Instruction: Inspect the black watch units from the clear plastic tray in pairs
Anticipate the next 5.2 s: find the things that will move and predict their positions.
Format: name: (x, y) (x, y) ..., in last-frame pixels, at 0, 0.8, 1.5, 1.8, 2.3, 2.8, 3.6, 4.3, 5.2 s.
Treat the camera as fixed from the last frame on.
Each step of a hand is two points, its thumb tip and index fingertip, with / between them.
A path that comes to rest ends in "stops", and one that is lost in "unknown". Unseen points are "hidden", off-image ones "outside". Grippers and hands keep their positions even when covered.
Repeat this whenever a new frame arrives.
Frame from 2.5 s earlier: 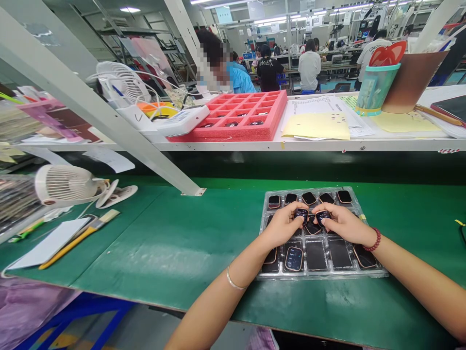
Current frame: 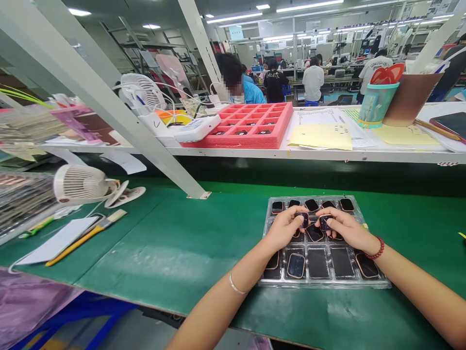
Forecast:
left hand: (304, 218)/(309, 211) (300, 225)/(308, 207) (305, 221)/(309, 210) (304, 222)/(308, 208) (307, 216)/(308, 210) (301, 227)/(309, 208) (304, 224)/(310, 214) stops

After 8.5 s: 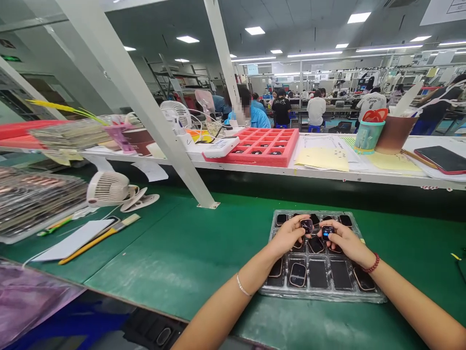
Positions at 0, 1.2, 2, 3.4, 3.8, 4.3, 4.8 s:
left hand: (309, 229)/(312, 217) (304, 231)/(310, 217) (311, 230)/(314, 225) (312, 234)/(316, 229) (312, 234)/(316, 229) (312, 235)/(316, 229) (310, 235)/(313, 224)

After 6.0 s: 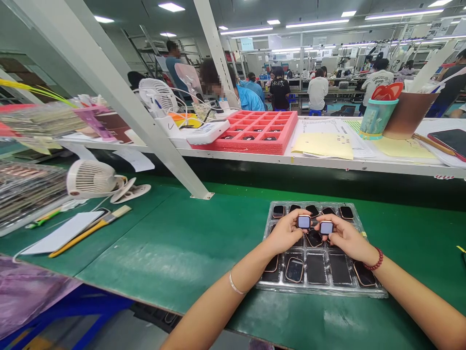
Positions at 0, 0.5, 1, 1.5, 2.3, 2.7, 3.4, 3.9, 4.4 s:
left hand: (304, 234)/(311, 215) (308, 232)/(312, 218) (308, 230)/(311, 216) (311, 228)/(311, 225) (307, 221)/(309, 213) (307, 228)/(310, 213) (309, 228)/(312, 217) (307, 227)/(311, 214) (307, 229)/(311, 214)
right hand: (329, 238)/(317, 221) (328, 235)/(317, 222) (326, 235)/(317, 223) (327, 228)/(318, 226) (327, 228)/(322, 227) stops

